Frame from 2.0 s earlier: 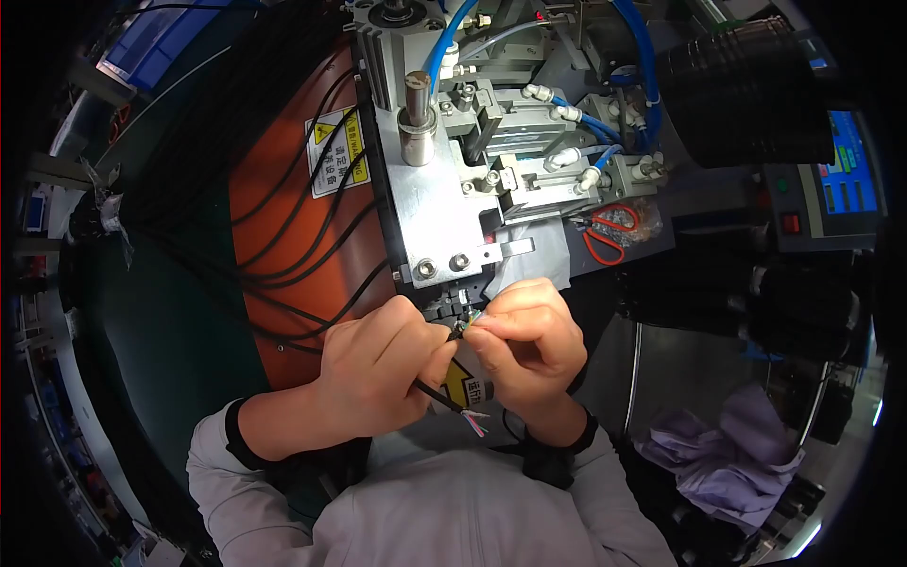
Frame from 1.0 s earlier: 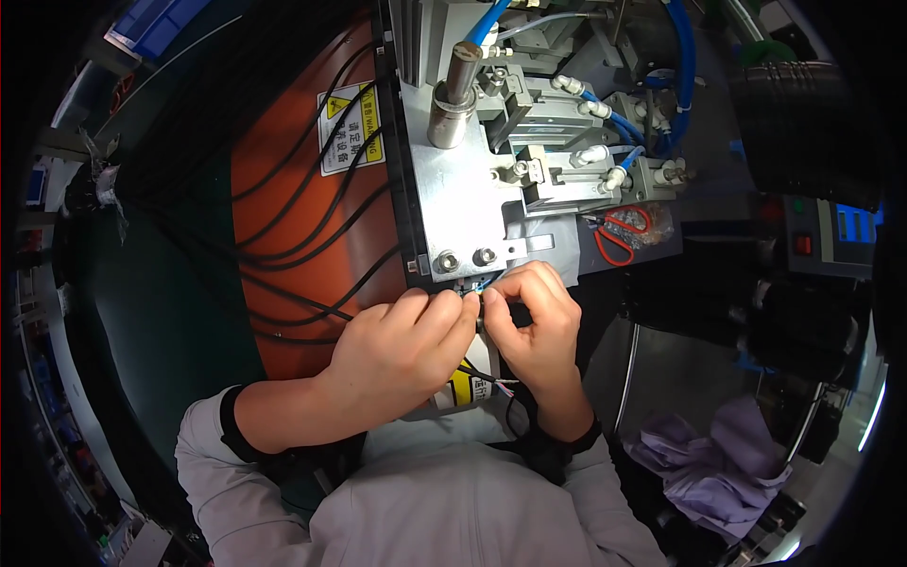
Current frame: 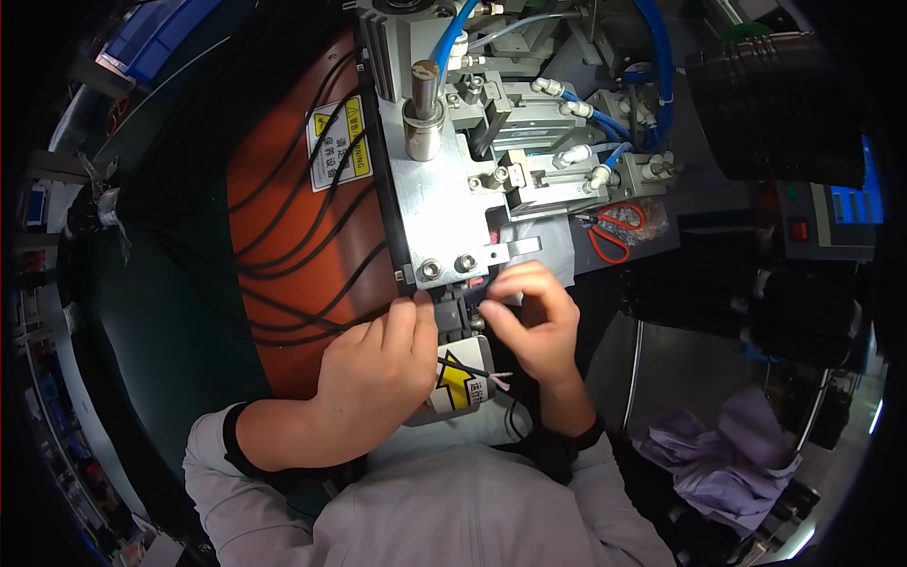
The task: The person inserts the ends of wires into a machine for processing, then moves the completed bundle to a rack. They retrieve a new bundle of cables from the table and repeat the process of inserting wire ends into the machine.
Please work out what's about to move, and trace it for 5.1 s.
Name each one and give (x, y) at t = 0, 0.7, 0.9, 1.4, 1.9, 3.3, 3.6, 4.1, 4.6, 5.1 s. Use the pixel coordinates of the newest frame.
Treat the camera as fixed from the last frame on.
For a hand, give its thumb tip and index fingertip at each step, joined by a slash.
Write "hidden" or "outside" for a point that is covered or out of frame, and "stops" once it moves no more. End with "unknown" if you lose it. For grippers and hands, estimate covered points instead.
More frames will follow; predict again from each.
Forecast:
single black cable: (309, 339) (328, 297) (328, 297) (328, 297) (328, 297) (328, 297) (328, 297) (328, 297) (328, 297) hidden
single black cable: (312, 318) (307, 312) (310, 310) (310, 306) (307, 319) (312, 330) (313, 344) (311, 335) (320, 331) (334, 302)
left hand: (410, 333)/(420, 310) (442, 338)/(450, 321) (438, 342)/(458, 324) (437, 345)/(456, 331) (443, 346)/(450, 331) (441, 334)/(467, 317) (441, 324)/(460, 304) (442, 323)/(448, 303) (436, 328)/(451, 302) (341, 218)/(328, 215)
right hand: (489, 289)/(500, 284) (460, 346)/(472, 329) (472, 355)/(487, 333) (472, 351)/(494, 335) (472, 341)/(493, 333) (492, 301)/(501, 300) (485, 292)/(490, 294) (483, 296)/(483, 293) (483, 285)/(491, 281) (486, 352)/(485, 355)

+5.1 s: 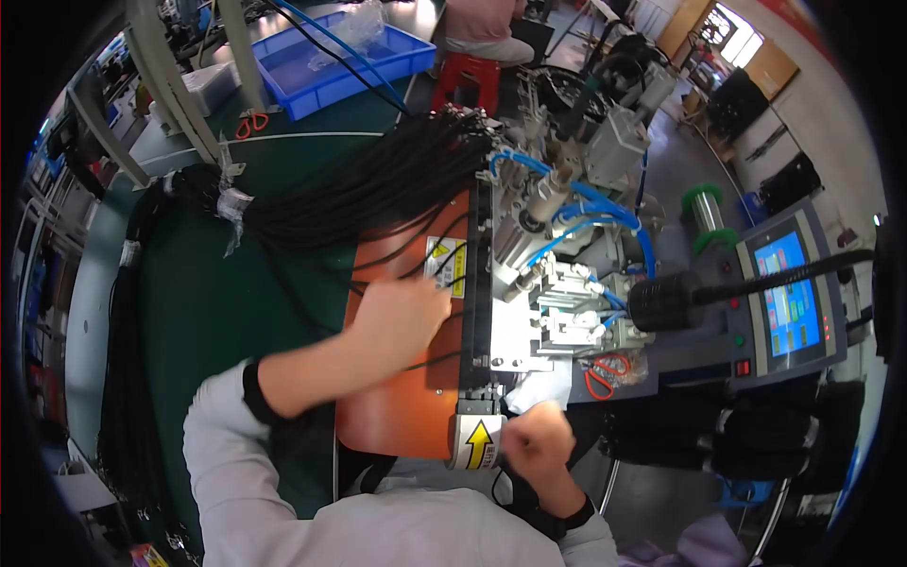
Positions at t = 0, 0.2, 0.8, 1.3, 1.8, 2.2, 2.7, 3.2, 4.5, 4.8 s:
black cable bundle with metal connectors: (347, 191) (345, 190) (355, 190) (355, 219) (313, 227) (319, 230) (335, 179) stops
left hand: (436, 318)/(427, 313) (458, 188)/(450, 172) (470, 189)/(464, 177) (378, 76)/(395, 93) (270, 166)/(320, 165) (259, 172)/(315, 165) unknown
right hand: (506, 428)/(507, 427) (441, 465)/(434, 460) (439, 445)/(443, 439) (445, 446)/(447, 440) (453, 444)/(459, 439) (449, 435)/(455, 430) (546, 435)/(544, 430) (683, 455)/(686, 451) (808, 463)/(814, 457) (828, 438)/(816, 431)

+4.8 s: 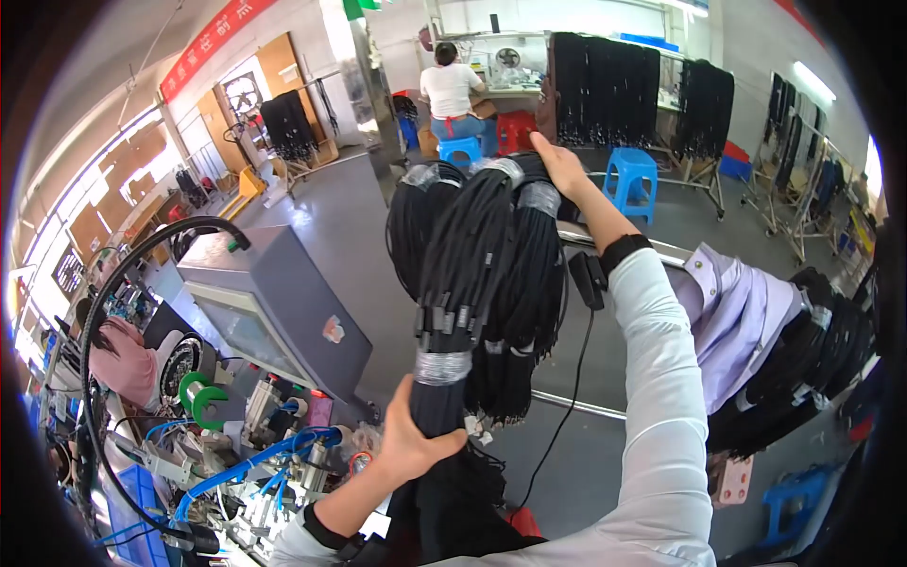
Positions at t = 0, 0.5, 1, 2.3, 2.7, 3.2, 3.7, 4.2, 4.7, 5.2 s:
black cable bundle with stripped colored ends: (482, 206) (452, 68) (122, 247) hidden hidden hidden outside hidden hidden outside
left hand: (464, 430)/(440, 385) (418, 560)/(364, 507) unknown
right hand: (536, 136)/(534, 151) outside (537, 365)/(523, 267) unknown

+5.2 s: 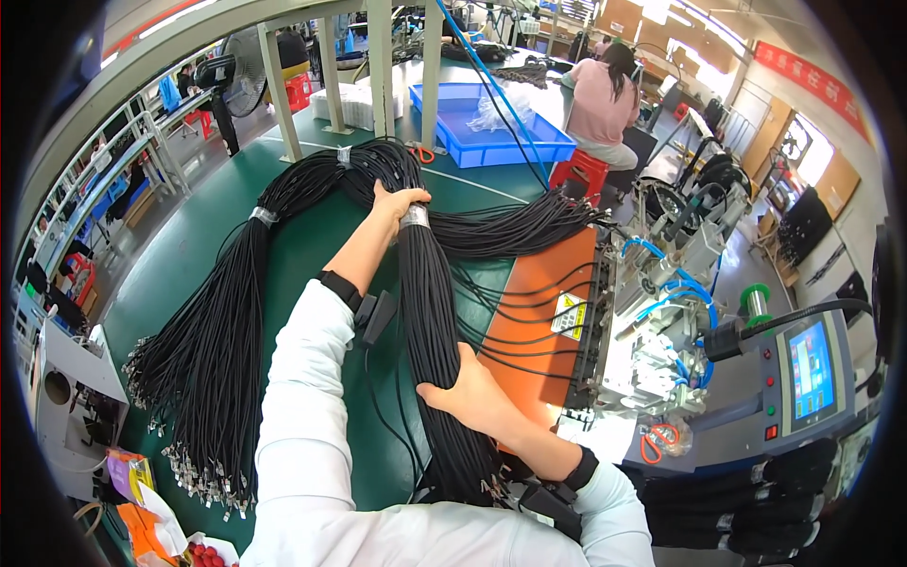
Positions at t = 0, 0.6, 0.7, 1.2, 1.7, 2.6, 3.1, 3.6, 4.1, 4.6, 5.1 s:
black cable bundle with stripped colored ends: (405, 191) (393, 202) (394, 205) (397, 202) (414, 173) (463, 191) (459, 204) (459, 206) (475, 209) (464, 191) (499, 210)
left hand: (426, 189)/(384, 184) (407, 184)/(397, 132) (396, 172)/(369, 131) (419, 208)/(433, 220) (428, 171)/(430, 178) (466, 237)/(432, 258) (506, 306)/(504, 317) (493, 323)/(487, 325) (401, 277)/(404, 248) (426, 298)/(421, 259) (552, 384)/(575, 376)
right hand: (421, 390)/(450, 351) (424, 397)/(444, 355) (430, 393)/(446, 353) (435, 370)/(411, 358) (437, 369)/(445, 338) (525, 322)/(500, 337) (503, 336)/(490, 339) (496, 334)/(488, 331) (547, 386)/(532, 374) (530, 394)/(518, 387) (607, 427)/(568, 430)

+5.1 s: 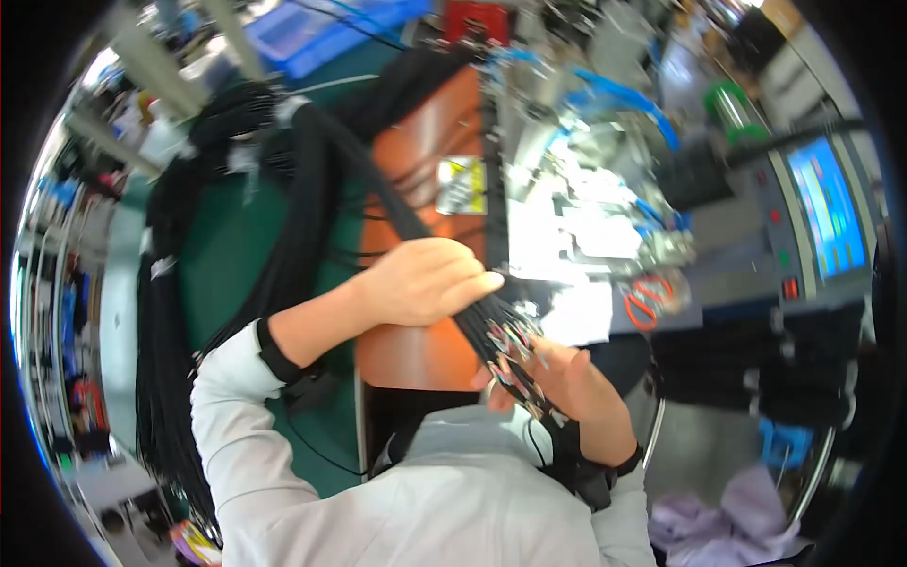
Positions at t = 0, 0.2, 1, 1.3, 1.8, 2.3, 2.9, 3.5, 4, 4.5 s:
black cable bundle with stripped colored ends: (295, 113) (331, 114) (401, 186) (406, 186) (397, 194) (392, 196) (393, 194) (419, 211) (435, 213) (431, 212)
left hand: (468, 294)/(493, 277) (483, 312)/(508, 296) (522, 336)/(532, 318) (526, 327)/(530, 309) (518, 332)/(517, 317) (513, 335)/(513, 322) (510, 331)/(508, 323) (516, 327)/(511, 320) stops
right hand: (557, 341)/(506, 352) (577, 352)/(568, 337) (545, 338)/(554, 325) (544, 331)/(547, 318) (540, 326)/(543, 316) (532, 326)/(539, 319) (533, 324)/(538, 316) (527, 321)/(529, 318) stops

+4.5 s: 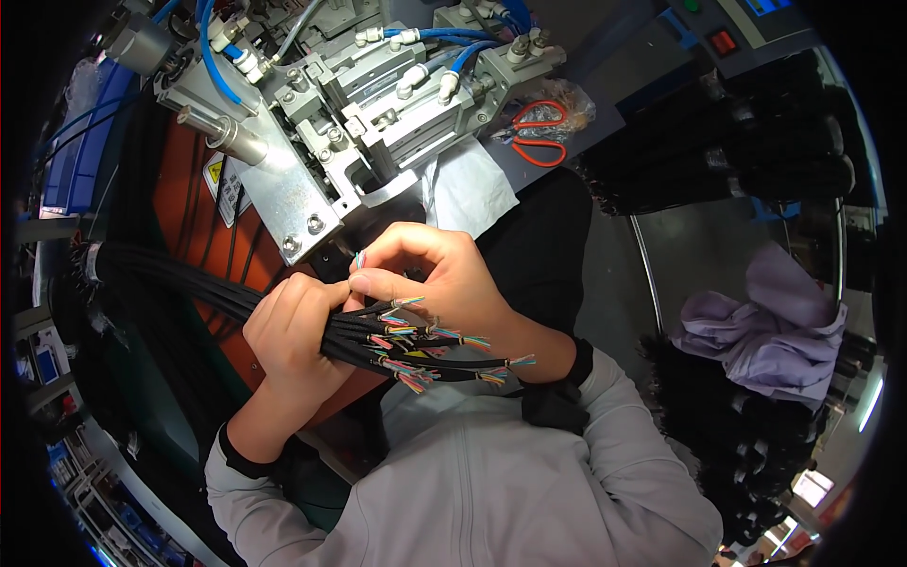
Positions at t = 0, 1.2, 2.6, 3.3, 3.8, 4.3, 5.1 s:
black cable bundle with stripped colored ends: (170, 274) (41, 361) (164, 508) (108, 422) (102, 428) stops
left hand: (361, 289)/(345, 292) (55, 295)/(77, 283) (114, 521)/(105, 533) (75, 385)/(88, 382) (73, 401)/(85, 392) (78, 400)/(91, 390) (82, 400)/(94, 391)
right hand: (359, 282)/(361, 276) (401, 250)/(401, 256) (282, 498)/(257, 506) (226, 485)/(219, 471) (196, 477)/(203, 470) (202, 490)/(204, 472) (203, 491)/(204, 472)

